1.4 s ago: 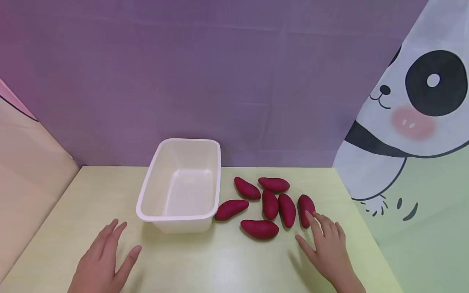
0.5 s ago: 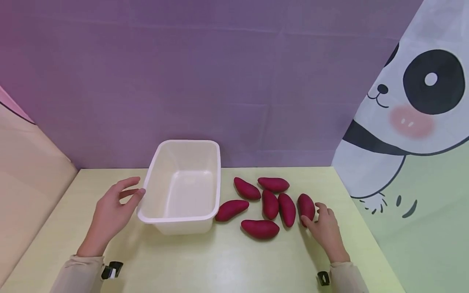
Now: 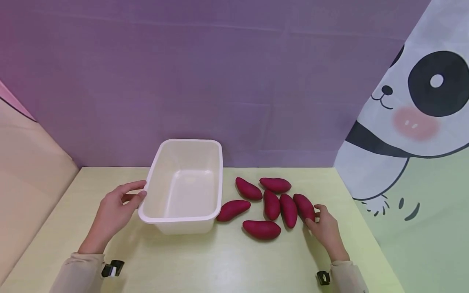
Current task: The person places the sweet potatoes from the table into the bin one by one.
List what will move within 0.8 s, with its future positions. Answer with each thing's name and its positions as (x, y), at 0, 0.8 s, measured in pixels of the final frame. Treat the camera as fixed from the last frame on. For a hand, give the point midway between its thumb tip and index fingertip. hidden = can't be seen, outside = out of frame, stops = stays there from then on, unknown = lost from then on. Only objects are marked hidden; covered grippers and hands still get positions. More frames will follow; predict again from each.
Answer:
purple sweet potato: (304, 208) (292, 180)
right hand: (303, 210) (293, 181)

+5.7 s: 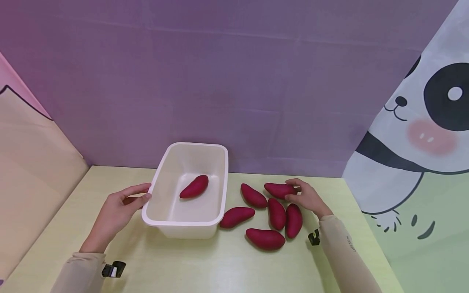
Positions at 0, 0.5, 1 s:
purple sweet potato: (280, 190) (268, 174) (231, 150)
right hand: (278, 188) (267, 172) (231, 148)

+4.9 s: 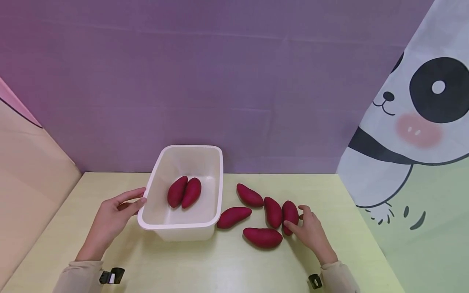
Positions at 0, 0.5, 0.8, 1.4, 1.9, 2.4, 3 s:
purple sweet potato: (290, 217) (291, 214) (291, 211) (286, 190) (265, 169) (221, 149) (181, 153)
right hand: (285, 213) (289, 213) (291, 213) (286, 192) (265, 171) (224, 151) (184, 154)

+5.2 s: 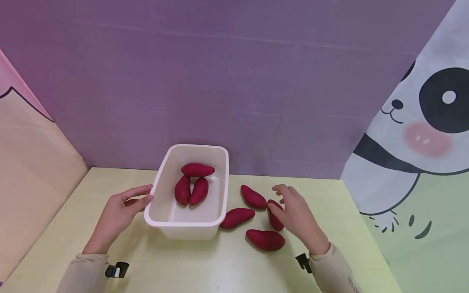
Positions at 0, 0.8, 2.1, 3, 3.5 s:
purple sweet potato: (275, 216) (276, 213) (279, 207) (242, 155) (198, 149)
right hand: (263, 196) (271, 211) (276, 204) (241, 154) (197, 146)

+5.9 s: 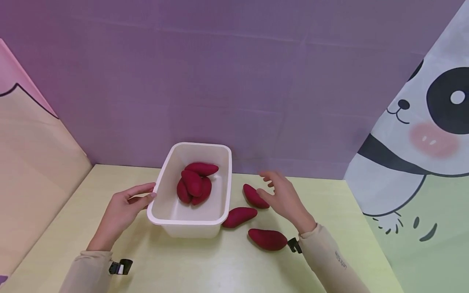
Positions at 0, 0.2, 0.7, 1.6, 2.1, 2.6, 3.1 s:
purple sweet potato: (254, 196) (254, 196) (254, 196) (255, 195) (257, 192) (257, 173) (229, 148)
right hand: (251, 181) (256, 188) (256, 195) (254, 196) (256, 192) (255, 175) (229, 150)

